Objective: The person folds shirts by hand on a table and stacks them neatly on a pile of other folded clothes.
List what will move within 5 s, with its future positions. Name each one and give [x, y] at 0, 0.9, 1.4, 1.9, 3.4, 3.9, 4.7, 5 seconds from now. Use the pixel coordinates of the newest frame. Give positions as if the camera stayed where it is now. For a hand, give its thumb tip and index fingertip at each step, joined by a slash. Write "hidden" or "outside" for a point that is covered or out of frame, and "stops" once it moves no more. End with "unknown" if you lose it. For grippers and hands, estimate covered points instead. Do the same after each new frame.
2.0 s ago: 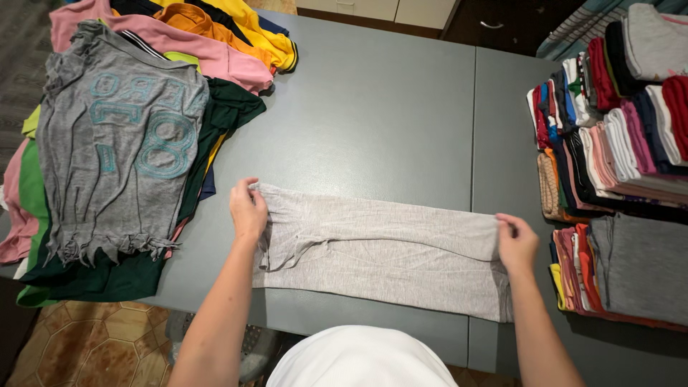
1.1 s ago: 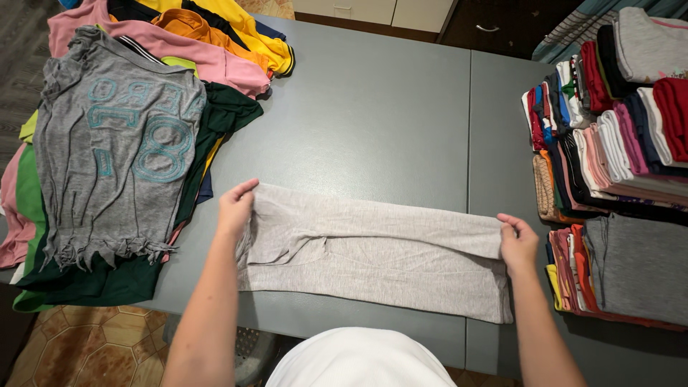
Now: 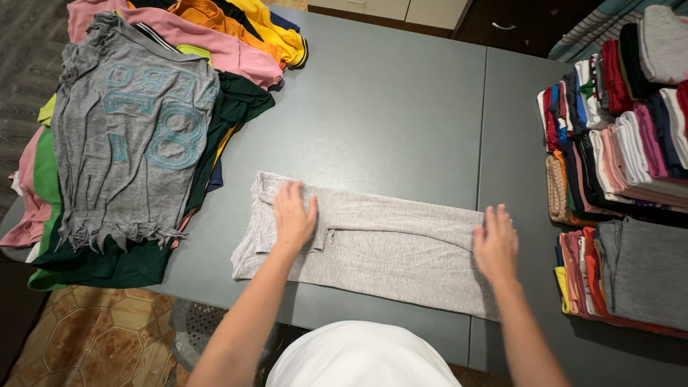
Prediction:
light gray T-shirt with pink lettering: [371, 245] [378, 248] [372, 245] [426, 255] [406, 246] [405, 249] [397, 245] [397, 245]
left hand: [315, 197]/[298, 181] [362, 237]/[342, 206] [436, 252]/[412, 226] [434, 213]/[461, 218] [376, 254]/[381, 223] [413, 236]/[394, 200] [432, 239]/[409, 221] [433, 237]/[407, 223]
right hand: [480, 227]/[494, 210] [527, 241]/[514, 255] [505, 241]/[485, 241] [535, 214]/[526, 207] [454, 285]/[451, 271] [439, 241]/[461, 216] [448, 257]/[464, 253] [452, 258]/[458, 252]

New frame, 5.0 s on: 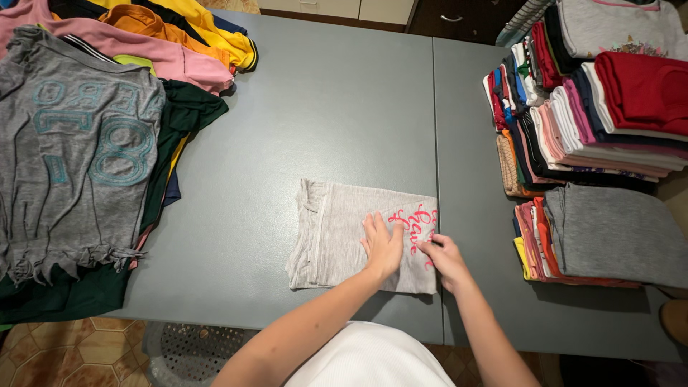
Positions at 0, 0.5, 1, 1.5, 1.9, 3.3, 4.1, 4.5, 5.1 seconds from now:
light gray T-shirt with pink lettering: [368, 236] [368, 235] [354, 236] [359, 236] [358, 237] [374, 259] [368, 252] [396, 264] [608, 225]
left hand: [400, 223]/[376, 213] [345, 207]/[376, 203] [332, 212]/[348, 215] [365, 239]/[359, 208] [362, 233]/[351, 206] [366, 239]/[377, 221] [331, 240]/[330, 231] [367, 240]/[385, 244] [620, 201]/[622, 196]
right hand: [422, 243]/[428, 237] [381, 235]/[392, 202] [357, 243]/[364, 211] [369, 224]/[378, 198] [381, 231]/[381, 233] [379, 291]/[378, 290] [402, 242]/[414, 239] [453, 262]/[448, 256] outside

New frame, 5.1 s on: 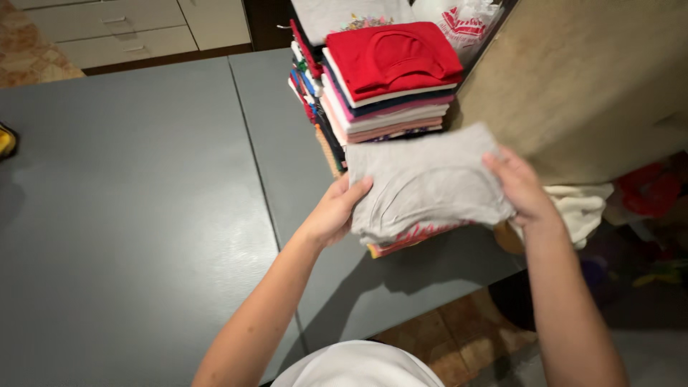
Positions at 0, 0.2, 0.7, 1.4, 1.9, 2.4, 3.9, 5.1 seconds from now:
light gray T-shirt with pink lettering: [428, 185] [427, 182] [430, 185] [424, 189] [415, 197] stops
left hand: [367, 180]/[380, 171] [390, 184]/[378, 168] [401, 214]/[383, 177] [424, 196]/[412, 163] [273, 253]/[257, 216] [116, 363]/[111, 338] [62, 346]/[52, 333] [110, 333]/[106, 317]
right hand: [488, 158]/[476, 149] [474, 152]/[469, 149] [469, 172]/[476, 150] [418, 167]/[429, 142] [273, 240]/[265, 204] [162, 337]/[147, 309] [163, 326]/[157, 318] [189, 297]/[191, 290]

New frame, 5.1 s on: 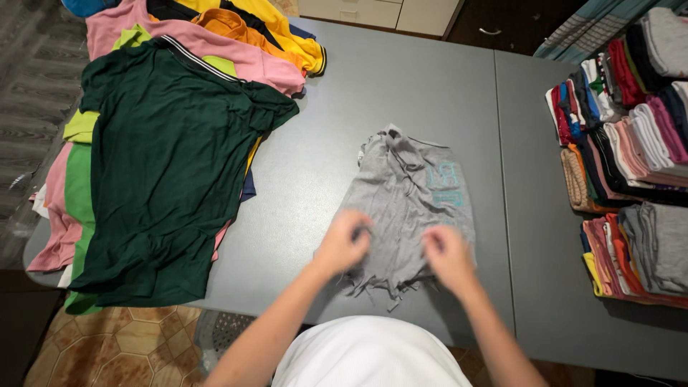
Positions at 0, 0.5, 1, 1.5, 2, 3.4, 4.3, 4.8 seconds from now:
gray fringed shirt with teal 18: [403, 210] [399, 205] [406, 208] [400, 220] [388, 240] [423, 232] [377, 251] [385, 249]
left hand: [365, 237]/[368, 224] [366, 264]/[363, 259] [385, 255]/[387, 231] [386, 251]/[382, 223] [384, 252]/[380, 232] [324, 205]/[356, 197] [330, 207]/[350, 210] [370, 219]/[393, 220]
right hand: [427, 239]/[428, 234] [397, 280]/[402, 274] [425, 238]/[421, 240] [415, 234]/[405, 222] [420, 231]/[408, 227] [583, 195]/[545, 185] [398, 270]/[409, 256] [385, 274]/[382, 253]

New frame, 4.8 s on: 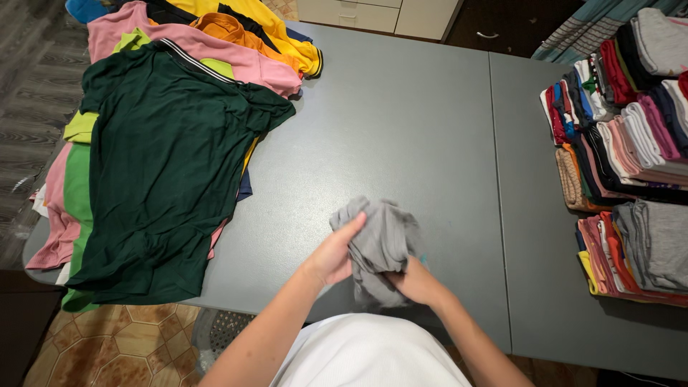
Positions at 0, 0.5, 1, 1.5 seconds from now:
gray fringed shirt with teal 18: [381, 247] [385, 228] [390, 240] [356, 245]
left hand: [364, 217]/[388, 219] [276, 186]/[328, 188] [333, 214]/[363, 210] [384, 249]/[401, 242]
right hand: [381, 273]/[378, 253] [492, 216]/[457, 206] [453, 221]/[422, 217] [400, 241]/[393, 222]

